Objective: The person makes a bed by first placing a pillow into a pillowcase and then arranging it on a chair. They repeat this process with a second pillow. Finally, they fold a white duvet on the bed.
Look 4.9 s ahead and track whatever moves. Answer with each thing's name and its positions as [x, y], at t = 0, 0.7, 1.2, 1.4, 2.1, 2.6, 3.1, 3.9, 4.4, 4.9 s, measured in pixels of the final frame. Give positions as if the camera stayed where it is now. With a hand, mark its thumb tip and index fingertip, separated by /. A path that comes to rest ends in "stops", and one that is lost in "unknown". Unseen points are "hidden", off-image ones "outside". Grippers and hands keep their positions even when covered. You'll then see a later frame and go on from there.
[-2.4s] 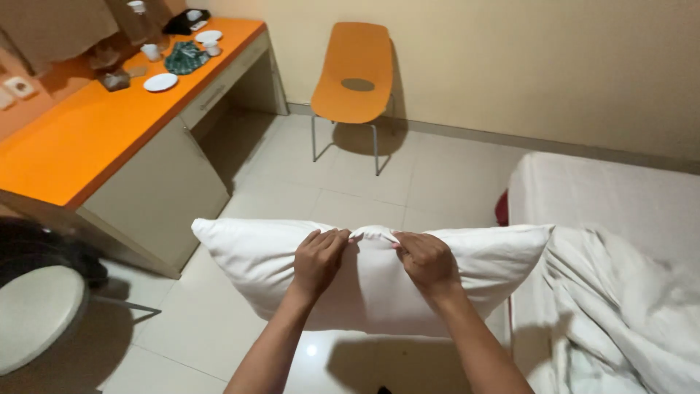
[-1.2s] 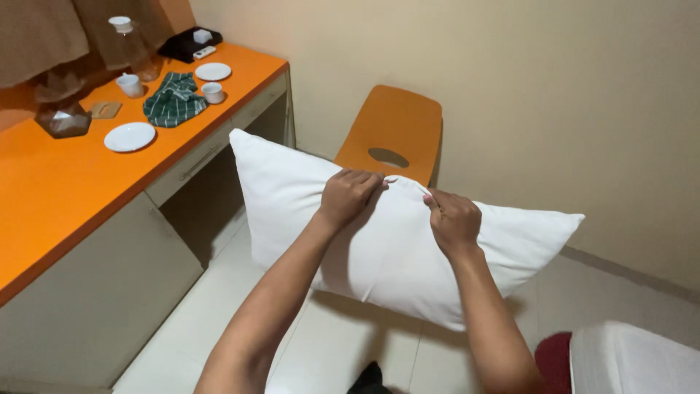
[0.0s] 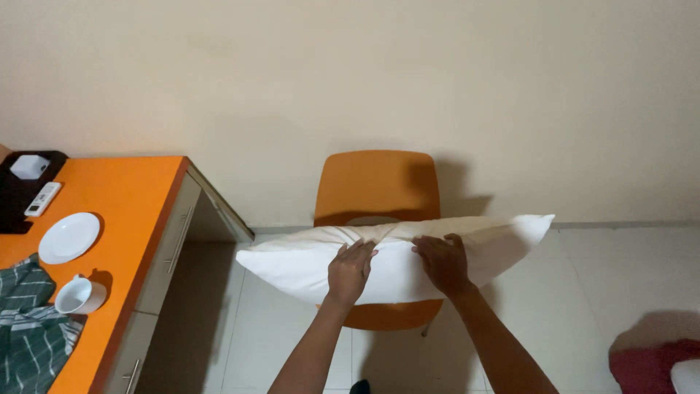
white pillow: [392, 260] [410, 228] [416, 196] [414, 186] [414, 186] [414, 186] hidden hidden hidden hidden
left hand: [373, 251]/[373, 244] [387, 238]/[386, 225] [406, 233]/[403, 209] [411, 233]/[407, 209] [537, 236]/[551, 208] [659, 363]/outside outside outside outside outside
right hand: [418, 249]/[416, 242] [431, 252]/[427, 226] [438, 204]/[436, 177] [434, 225]/[429, 198] [540, 237]/[555, 209] [663, 372]/outside outside outside outside outside

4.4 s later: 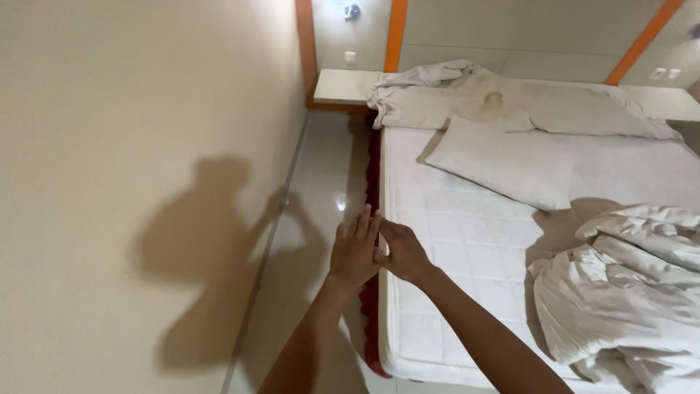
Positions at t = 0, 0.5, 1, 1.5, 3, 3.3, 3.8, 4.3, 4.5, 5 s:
white pillow: [503, 162] [503, 162] [503, 162] [503, 162] [500, 158] [500, 160] [499, 144] [483, 126] [478, 129] [470, 152]
left hand: [380, 255]/[376, 210] [354, 163]/[358, 124] [354, 111]/[361, 83] [369, 81]/[383, 63] [460, 134]/[466, 128] [468, 132]/[471, 131] [478, 111]/[480, 111] [446, 99]/[448, 99] [441, 101]/[443, 101] [449, 117]/[456, 112]
right hand: [376, 252]/[374, 223] [349, 152]/[352, 125] [354, 108]/[359, 87] [370, 80]/[381, 70] [442, 151]/[460, 147] [443, 149]/[459, 145] [449, 137]/[468, 137] [458, 117]/[475, 112] [469, 114]/[484, 105] [460, 137]/[469, 136]

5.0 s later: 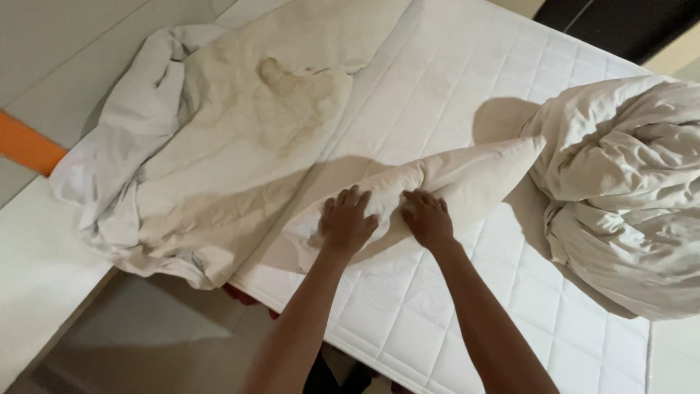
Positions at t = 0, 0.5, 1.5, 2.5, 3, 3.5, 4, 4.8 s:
white pillow: [416, 199] [403, 197] [414, 246] [384, 200] [400, 204] [385, 203] [390, 212] [378, 228]
left hand: [374, 217]/[364, 193] [389, 218]/[372, 190] [390, 249]/[383, 226] [368, 180]/[364, 176] [393, 182]/[392, 166] [377, 178]/[377, 159] [383, 186]/[382, 168] [376, 209]/[372, 184]
right hand: [404, 211]/[407, 192] [393, 218]/[394, 208] [426, 231]/[427, 227] [414, 200]/[420, 190] [431, 203]/[439, 189] [419, 199]/[425, 184] [422, 214]/[430, 195] [397, 227]/[412, 207]

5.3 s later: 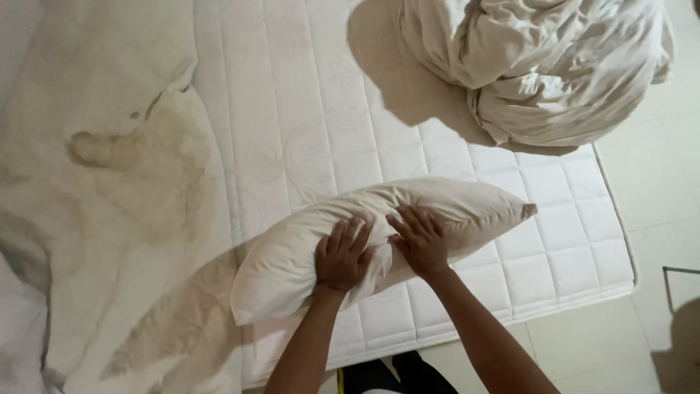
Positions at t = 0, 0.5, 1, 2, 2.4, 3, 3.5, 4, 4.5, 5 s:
white pillow: [374, 241] [375, 266] [401, 298] [412, 297] [411, 298] [408, 299] [408, 308] [399, 319] [594, 388] outside
left hand: [370, 247]/[366, 222] [376, 257]/[373, 250] [402, 288]/[397, 279] [390, 292]/[387, 287] [391, 293]/[386, 284] [405, 293]/[408, 272] [407, 298]/[412, 279] [414, 301]/[413, 286] [619, 366]/[619, 350] outside
right hand: [391, 235]/[390, 212] [414, 262]/[411, 250] [429, 301]/[433, 290] [433, 305]/[442, 306] [427, 304]/[440, 296] [423, 305]/[443, 284] [428, 310]/[438, 291] [435, 316]/[447, 300] outside/[654, 388] outside

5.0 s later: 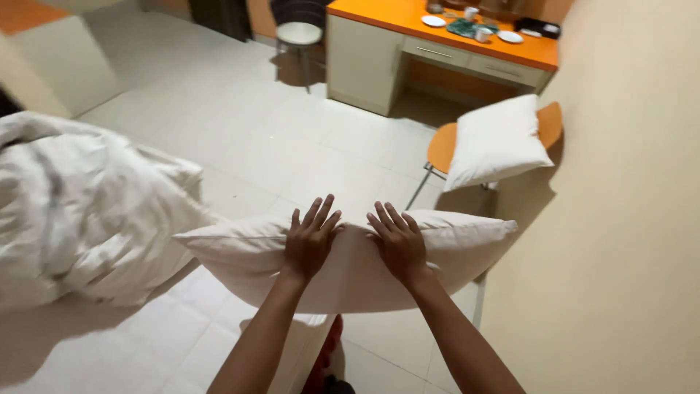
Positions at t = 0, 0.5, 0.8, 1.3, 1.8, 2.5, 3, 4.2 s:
white pillow: [348, 258] [418, 186] [438, 156] [447, 113] [444, 80] [449, 77] [444, 87] [452, 87]
left hand: [341, 228]/[339, 212] [411, 172]/[414, 158] [436, 147]/[438, 135] [445, 99]/[449, 90] [453, 71]/[460, 68] [456, 73]/[461, 74] [454, 83]/[459, 89] [465, 83]/[467, 85]
right hand: [370, 235]/[370, 215] [433, 186]/[434, 174] [453, 153]/[456, 145] [458, 103]/[463, 100] [454, 74]/[460, 81] [456, 71]/[460, 77] [450, 91]/[457, 96] [461, 92]/[460, 98]

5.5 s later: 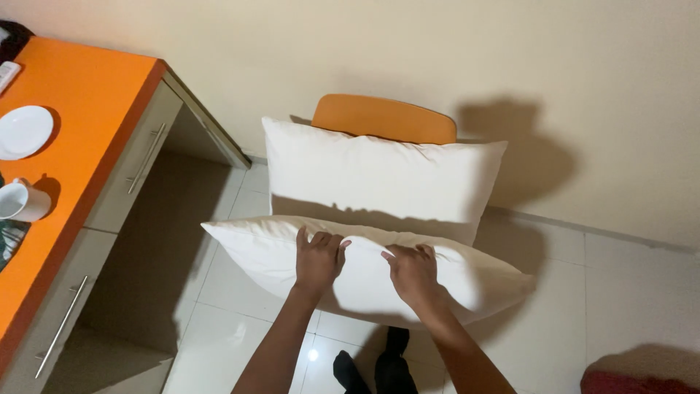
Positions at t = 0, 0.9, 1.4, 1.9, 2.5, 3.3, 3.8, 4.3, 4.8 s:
white pillow: [366, 269] [349, 266] [353, 261] [359, 253] [371, 276] [376, 259] [376, 245] [377, 233] [376, 224]
left hand: [344, 244]/[340, 242] [344, 221]/[338, 218] [344, 214]/[338, 213] [335, 230]/[326, 213] [333, 256]/[330, 255] [339, 233]/[337, 225] [348, 229]/[341, 205] [363, 236]/[353, 208] [416, 219]/[419, 177]
right hand: [385, 256]/[385, 250] [374, 232]/[375, 223] [373, 226]/[375, 216] [375, 228]/[379, 216] [408, 266]/[405, 260] [412, 239]/[407, 234] [410, 225]/[408, 214] [405, 232]/[410, 209] [435, 223]/[439, 191]

